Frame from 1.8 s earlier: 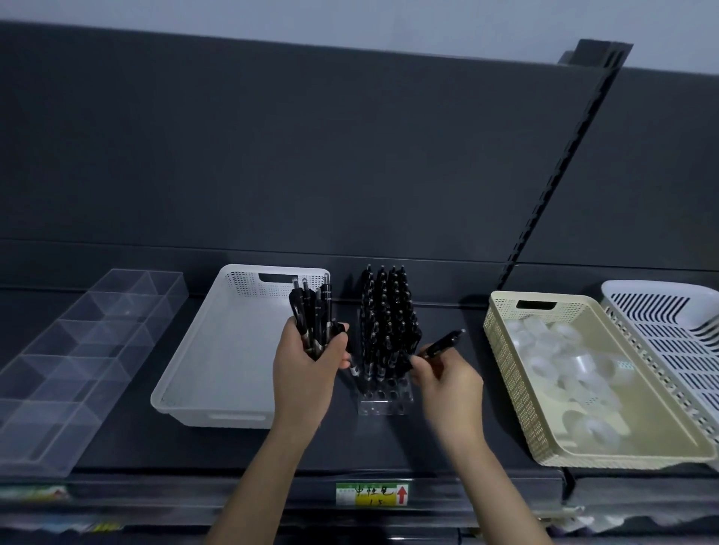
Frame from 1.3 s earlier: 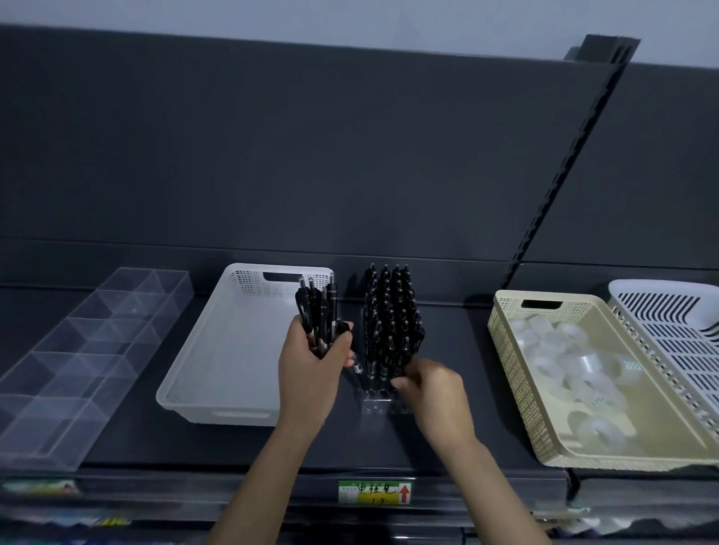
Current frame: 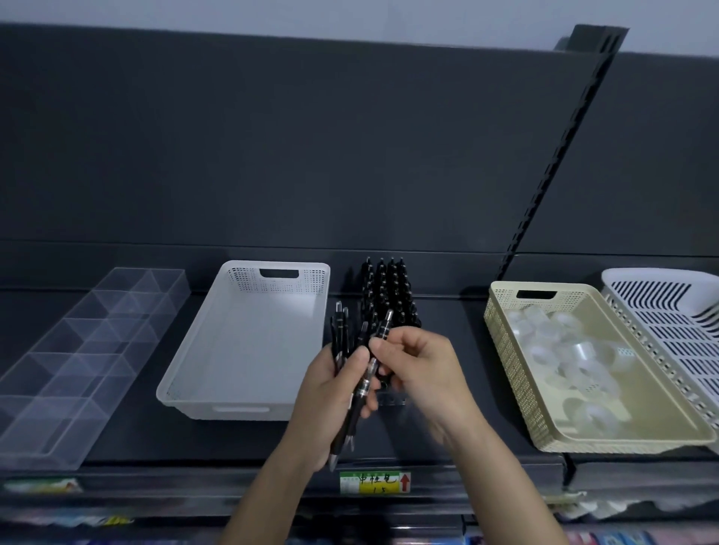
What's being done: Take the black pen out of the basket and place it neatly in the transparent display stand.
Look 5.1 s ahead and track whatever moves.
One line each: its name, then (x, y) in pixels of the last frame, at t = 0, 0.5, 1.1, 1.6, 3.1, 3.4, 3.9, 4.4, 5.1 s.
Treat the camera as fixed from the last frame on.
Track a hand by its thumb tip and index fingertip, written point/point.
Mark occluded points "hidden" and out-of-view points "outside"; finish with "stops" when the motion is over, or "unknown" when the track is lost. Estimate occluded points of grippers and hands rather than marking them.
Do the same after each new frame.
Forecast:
bunch of black pens: (342, 348) (328, 351) (332, 342) (328, 329) hidden hidden hidden hidden hidden
black pen: (371, 369) (427, 343) hidden hidden hidden hidden hidden hidden hidden
black pen: hidden hidden (347, 362) (427, 333) hidden hidden hidden hidden hidden
black pen: hidden hidden hidden hidden (431, 336) (421, 338) (403, 366) hidden hidden
black pen: hidden hidden hidden hidden (334, 336) (321, 336) (349, 338) (418, 343) (424, 351)
left hand: (370, 347)/(373, 360) (337, 360)/(338, 357) (346, 349)/(351, 342) (343, 340)/(349, 337) (345, 344)/(352, 359) (328, 349)/(340, 352) (349, 360)/(360, 347) (398, 363)/(391, 357) (328, 364)/(322, 359)
right hand: (373, 339)/(387, 366) (433, 332)/(438, 345) (413, 348)/(423, 361) (428, 324)/(430, 339) (429, 336)/(432, 346) (418, 343)/(414, 338) (404, 362)/(408, 367) (411, 346)/(414, 351) (424, 359)/(426, 369)

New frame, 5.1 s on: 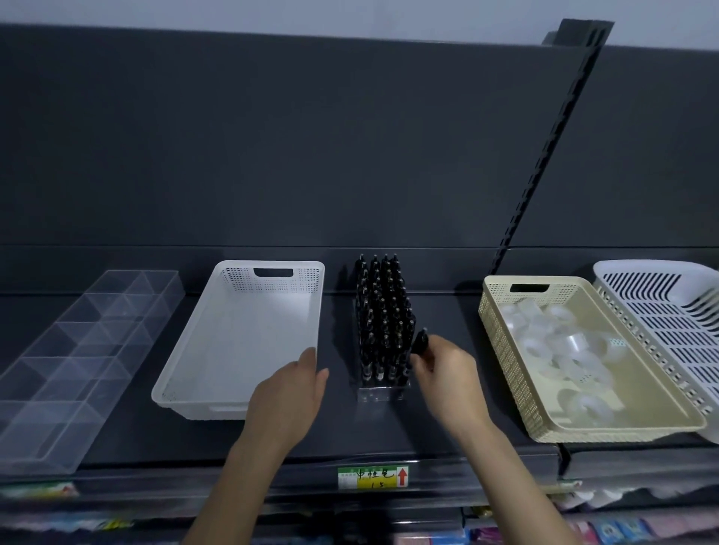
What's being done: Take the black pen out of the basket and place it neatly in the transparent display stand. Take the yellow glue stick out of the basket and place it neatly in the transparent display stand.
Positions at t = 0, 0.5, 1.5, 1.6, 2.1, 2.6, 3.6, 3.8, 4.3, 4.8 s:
white rectangular plastic basket: (243, 339) (243, 339) (228, 317) (214, 293) (337, 216) outside outside outside outside outside
left hand: (324, 361)/(317, 357) (313, 358)/(306, 336) (189, 333)/(184, 312) (172, 317)/(170, 294) (262, 245)/(263, 206) outside outside/(700, 306) (701, 326)/(683, 326) outside outside
right hand: (419, 353)/(422, 364) (426, 327)/(431, 319) (287, 331)/(279, 299) (273, 311)/(267, 275) (412, 267)/(415, 207) outside outside outside outside outside

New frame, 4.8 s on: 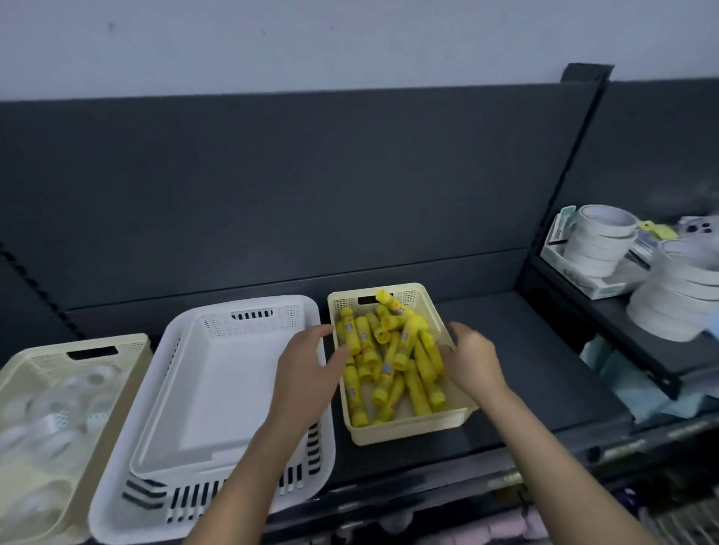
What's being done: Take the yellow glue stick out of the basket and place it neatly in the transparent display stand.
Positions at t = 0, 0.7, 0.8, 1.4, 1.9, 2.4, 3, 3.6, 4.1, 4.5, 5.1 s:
cream basket of yellow glue sticks: (397, 362) (435, 352) (433, 353) (451, 343) (407, 372) outside hidden hidden hidden hidden outside
left hand: (344, 341)/(334, 319) (398, 350)/(353, 337) (400, 356)/(379, 353) (405, 353)/(419, 323) (332, 410)/(372, 376) unknown
right hand: (447, 343)/(448, 343) (466, 329)/(459, 328) (464, 330)/(457, 329) (482, 320)/(463, 303) (451, 320)/(433, 310) outside unknown

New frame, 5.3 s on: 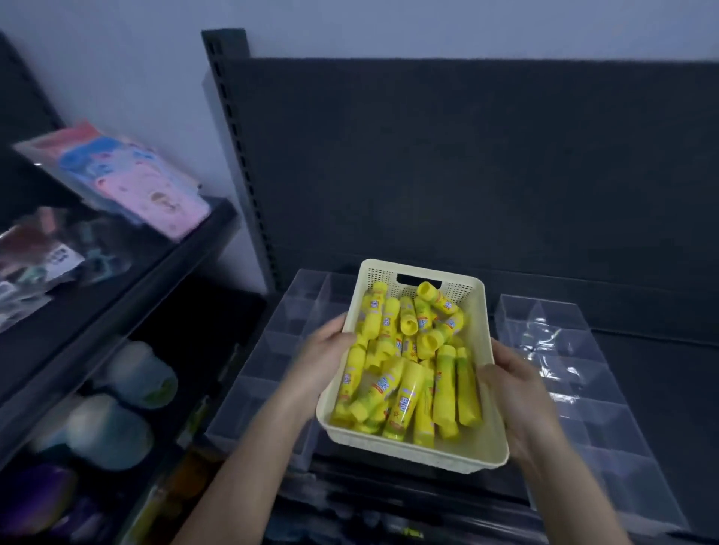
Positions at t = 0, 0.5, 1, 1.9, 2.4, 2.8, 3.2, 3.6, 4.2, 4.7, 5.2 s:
yellow glue stick: hidden hidden hidden (412, 343) (455, 329) (518, 310) (531, 288) (520, 292) stops
yellow glue stick: hidden hidden hidden (461, 378) (571, 333) (617, 309) (599, 289) (552, 295) (539, 297) stops
left hand: (357, 338)/(377, 317) (367, 354)/(390, 337) (388, 353)/(399, 332) (417, 340)/(407, 328) (466, 294)/(469, 310) (526, 324)/(523, 307) (532, 290)/(525, 272) (520, 296)/(515, 282) (501, 293)/(498, 277) (426, 328)/(416, 313) (416, 343)/(405, 322)
right hand: (473, 380)/(453, 343) (488, 380)/(462, 360) (460, 359)/(447, 338) (481, 350)/(473, 347) (594, 312)/(588, 312) (624, 296)/(629, 289) (599, 285)/(610, 270) (555, 291)/(553, 282) (553, 294)/(552, 276) (482, 315)/(468, 306) (456, 325)/(444, 321)

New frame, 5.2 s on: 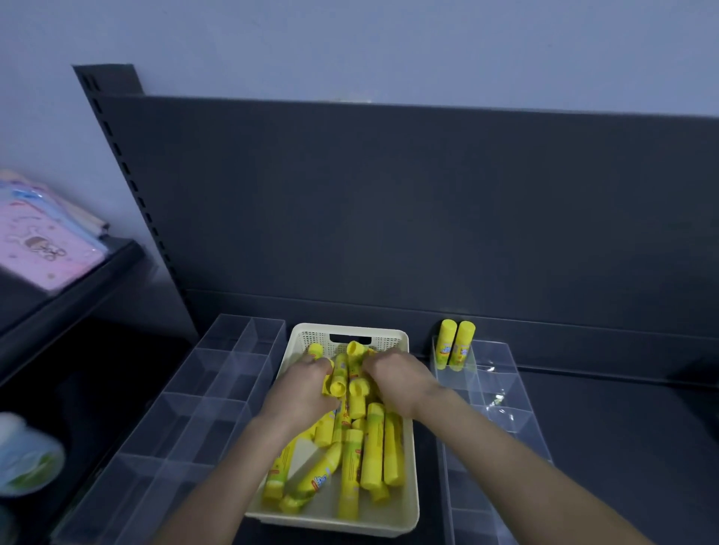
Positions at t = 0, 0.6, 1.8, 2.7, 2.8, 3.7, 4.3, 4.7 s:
yellow glue stick: (327, 385) (326, 342) (502, 331) (482, 343) stops
yellow glue stick: (371, 357) (412, 339) (510, 343) (500, 350) (481, 346) (502, 348) stops
yellow glue stick: hidden hidden hidden hidden hidden (326, 373) (344, 375) (431, 338)
yellow glue stick: hidden hidden hidden hidden hidden (372, 363) (418, 326) (487, 337)
left hand: (339, 397)/(329, 372) (331, 339)/(327, 338) (503, 338)/(506, 323) (466, 337)/(460, 313) (440, 335)/(437, 320) (326, 378)/(319, 364) (351, 371)/(342, 362) (439, 344)/(432, 336)
right hand: (380, 376)/(370, 371) (413, 335)/(415, 341) (520, 341)/(525, 328) (509, 338)/(505, 314) (496, 337)/(488, 315) (373, 357)/(373, 355) (421, 321)/(428, 330) (486, 334)/(500, 327)

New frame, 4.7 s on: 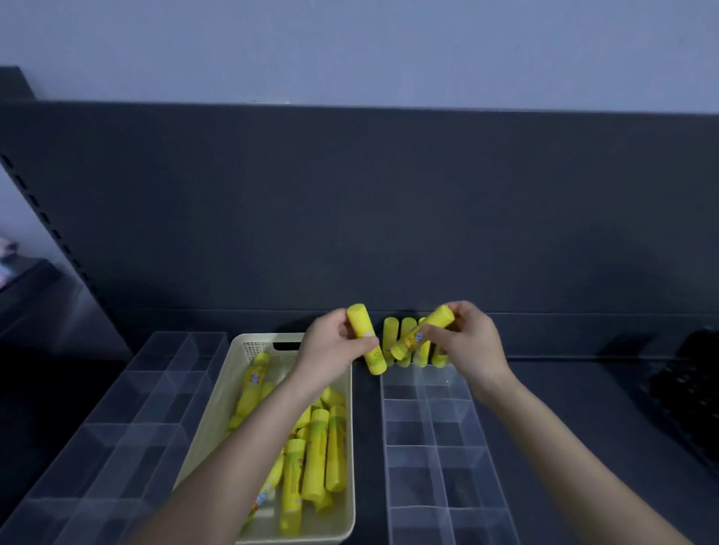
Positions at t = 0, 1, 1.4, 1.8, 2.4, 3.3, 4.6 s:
yellow glue stick: (366, 338) (390, 370) stops
yellow glue stick: (422, 331) (409, 372) stops
yellow glue stick: hidden hidden (303, 387) (296, 369) (249, 366) (440, 353) (429, 371)
yellow glue stick: hidden hidden (316, 454) (316, 454) (303, 446) (486, 352) (452, 381)
left hand: (375, 343)/(368, 336) (364, 351)/(362, 327) (310, 390)/(294, 386) (296, 390)/(302, 364) (255, 370)/(250, 363) (442, 355)/(437, 336) (384, 357)/(382, 331)
right hand: (420, 329)/(433, 321) (408, 349)/(408, 318) (362, 369)/(355, 352) (333, 389)/(323, 375) (290, 423)/(301, 402) (484, 343)/(486, 342) (424, 346)/(416, 321)

